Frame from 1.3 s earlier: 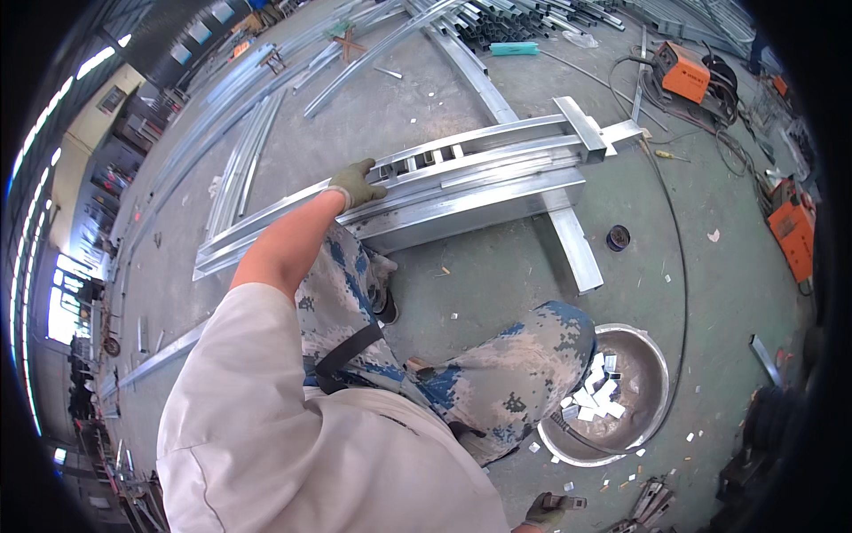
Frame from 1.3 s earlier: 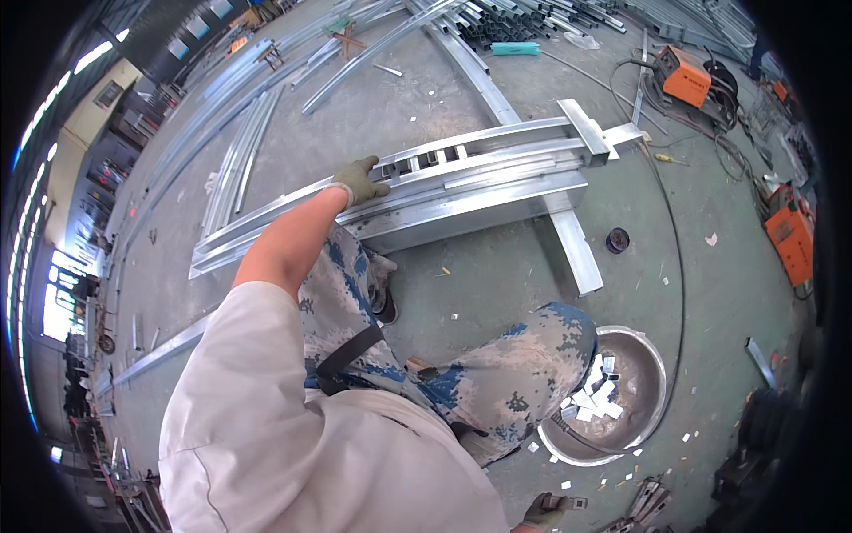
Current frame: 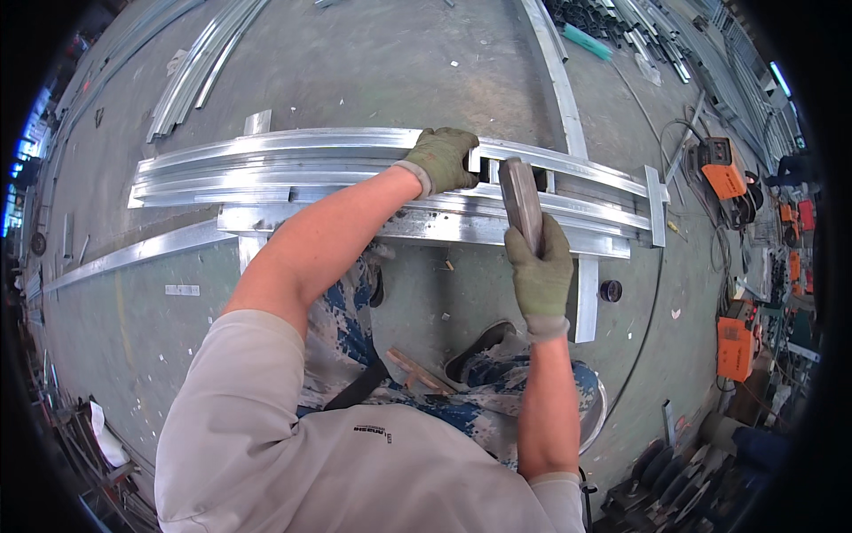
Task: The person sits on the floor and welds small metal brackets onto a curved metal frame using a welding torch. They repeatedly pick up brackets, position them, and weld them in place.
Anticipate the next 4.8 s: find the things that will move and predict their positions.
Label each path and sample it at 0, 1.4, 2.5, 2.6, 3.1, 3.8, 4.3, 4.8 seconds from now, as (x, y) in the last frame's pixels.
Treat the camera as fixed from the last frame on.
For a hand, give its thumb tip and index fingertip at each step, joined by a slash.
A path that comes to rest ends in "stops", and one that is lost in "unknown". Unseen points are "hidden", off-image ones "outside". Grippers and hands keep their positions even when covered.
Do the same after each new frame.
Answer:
steel hammer head: (520, 203) (515, 188) (529, 162) (523, 170) (494, 167) (538, 163) (524, 195) (500, 197)
left hand: (472, 180)/(470, 144) (476, 180)/(476, 144) (445, 209)/(455, 137) (452, 206)/(461, 135) stops
right hand: (514, 233)/(531, 217) (506, 207)/(519, 203) (516, 180)/(539, 173) (505, 192)/(536, 180) (486, 191)/(510, 180) (527, 165)/(544, 156) (533, 192)/(523, 190) (497, 201)/(507, 187)

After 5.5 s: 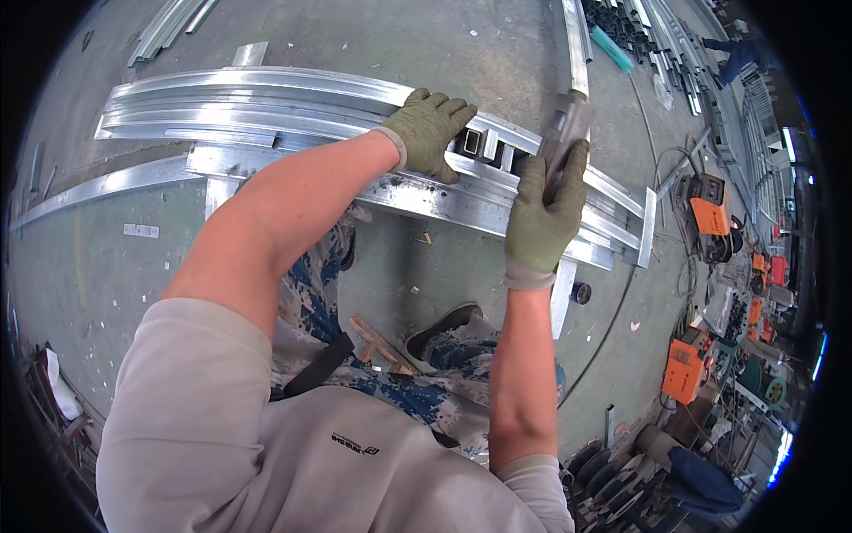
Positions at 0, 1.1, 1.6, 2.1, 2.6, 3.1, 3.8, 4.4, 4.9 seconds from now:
steel hammer head: (563, 143) (576, 151) (548, 157) (571, 164) (555, 155) (540, 148) (530, 133) (551, 120) (553, 124)
right hand: (538, 161)/(582, 142) (525, 175)/(575, 150) (507, 177)/(552, 146) (566, 179)/(578, 155) (512, 151)/(547, 120) (523, 137)/(547, 128) (507, 133)/(530, 113) (523, 118)/(540, 105) (513, 123)/(540, 106)

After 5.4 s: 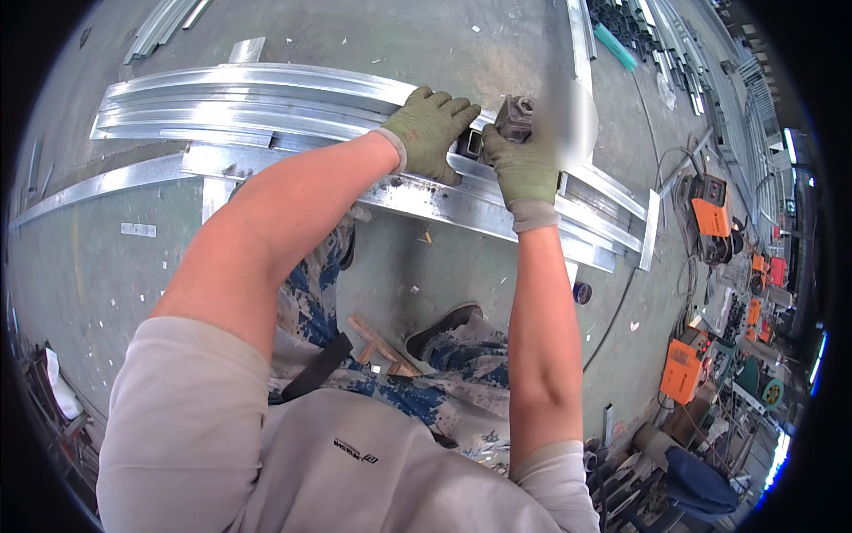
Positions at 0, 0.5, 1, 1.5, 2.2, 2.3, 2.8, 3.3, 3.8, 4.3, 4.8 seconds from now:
steel hammer head: (515, 123) (533, 127) (596, 257) (578, 376) (459, 458) (460, 467) hidden hidden hidden hidden hidden
red-handled welding torch: hidden hidden hidden hidden (443, 365) (443, 365) hidden hidden hidden (694, 383) (755, 383)
left hand: (452, 179)/(472, 105) (450, 177)/(472, 105) (442, 170)/(464, 102) (428, 153)/(473, 123) (402, 108)/(436, 70) (399, 106)/(433, 66) (418, 146)/(448, 94) (427, 162)/(457, 112) (421, 160)/(452, 109) (413, 142)/(443, 94) (425, 156)/(459, 107)
right hand: (492, 123)/(521, 103) (507, 128)/(539, 107) (576, 252)/(593, 239) (571, 367)/(577, 368) (473, 452)/(473, 459) (480, 461)/(480, 468) (451, 351)/(457, 349) (482, 342)/(487, 339) (507, 354)/(507, 349) (688, 380)/(695, 370) (781, 373)/(780, 343)

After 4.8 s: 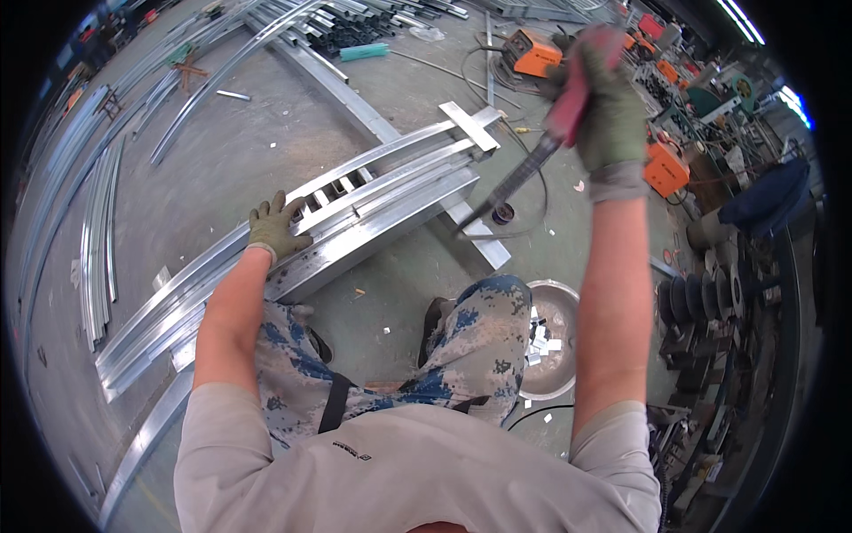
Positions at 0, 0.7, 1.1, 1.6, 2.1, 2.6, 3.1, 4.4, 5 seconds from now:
red-handled welding torch: (580, 87) (377, 222) (383, 223) (372, 233) (369, 238) (361, 239) (360, 239) (367, 229) (379, 218)
left hand: (306, 244)/(301, 201) (307, 195)/(292, 171) (347, 194)/(346, 194) (352, 203)/(364, 219) (350, 217)/(364, 227) (339, 218)/(353, 227) (340, 218)/(353, 225) (348, 211)/(361, 218) (359, 201)/(369, 205)
right hand: (583, 48)/(568, 45) (364, 211)/(363, 216) (370, 209)/(367, 218) (357, 221)/(358, 235) (355, 227)/(356, 243) (344, 227)/(345, 242) (342, 227)/(344, 241) (348, 215)/(352, 232) (360, 223)/(363, 220)

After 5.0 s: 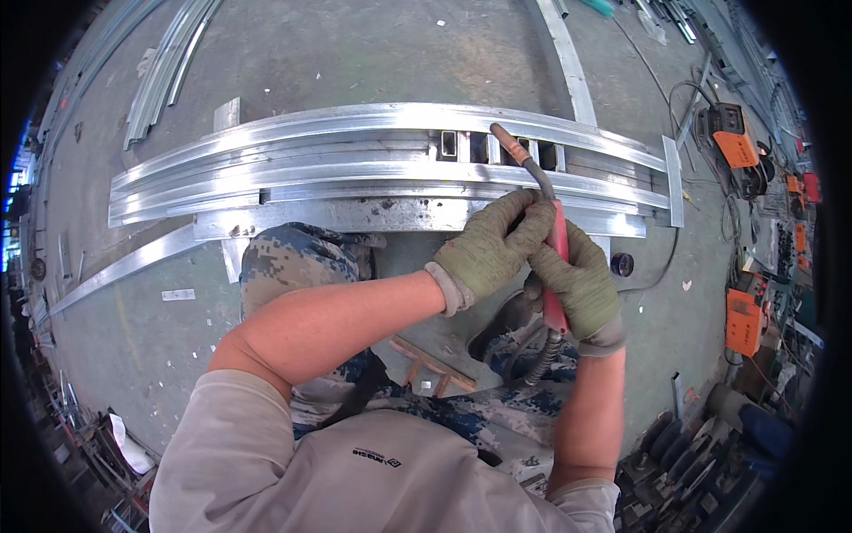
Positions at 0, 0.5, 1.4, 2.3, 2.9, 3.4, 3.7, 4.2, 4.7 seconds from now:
red-handled welding torch: (555, 251) (614, 167) (576, 132) (575, 129) (564, 124) (594, 137) (578, 210) (526, 222) (522, 216)
left hand: (548, 211)/(546, 209) (567, 288)/(555, 264) (560, 314)/(553, 292) (556, 333)/(549, 312) (554, 332)/(547, 307) (555, 257)/(540, 230) (550, 234)/(537, 206) (514, 190)/(508, 188) (508, 187)/(503, 183)
right hand: (533, 244)/(530, 227) (593, 176)/(588, 159) (579, 158)/(565, 145) (585, 151)/(570, 139) (581, 149)/(565, 142) (579, 134)/(569, 125) (576, 191)/(563, 183) (516, 205)/(503, 205) (510, 201)/(499, 200)

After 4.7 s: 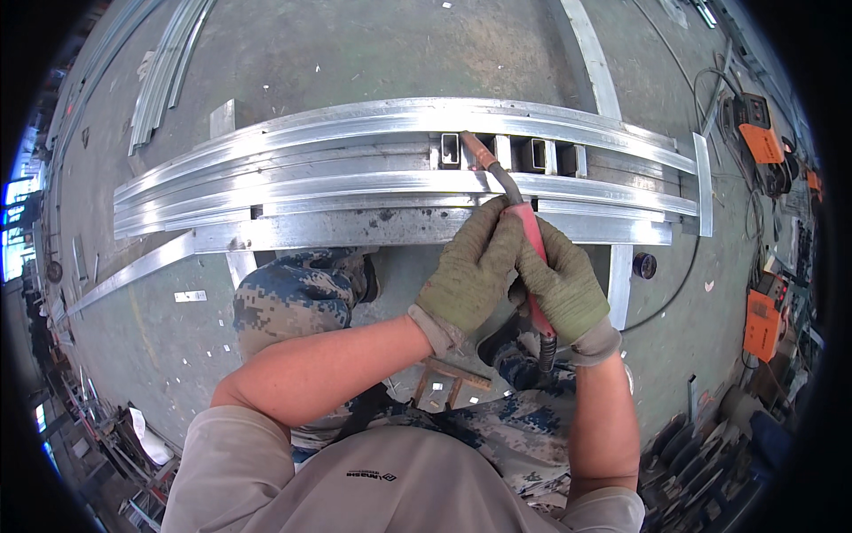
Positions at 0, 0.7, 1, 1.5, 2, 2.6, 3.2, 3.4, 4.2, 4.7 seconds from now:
red-handled welding torch: (531, 253) (534, 252) (539, 252) (535, 250) (537, 250) (542, 251) (541, 252) (543, 252) (560, 260) (561, 255)
left hand: (515, 221)/(512, 207) (516, 221)/(507, 205) (520, 220)/(524, 211) (516, 220)/(514, 209) (518, 218)/(520, 210) (523, 219)/(527, 210) (526, 220)/(528, 211) (523, 219)/(522, 208) (556, 235)/(554, 223) (554, 230)/(551, 218)
right hand: (515, 240)/(506, 229) (517, 242)/(509, 224) (522, 240)/(515, 227) (519, 239)/(512, 223) (521, 240)/(515, 224) (524, 240)/(518, 226) (526, 238)/(518, 228) (523, 238)/(517, 228) (544, 251)/(536, 232) (548, 246)/(540, 227)

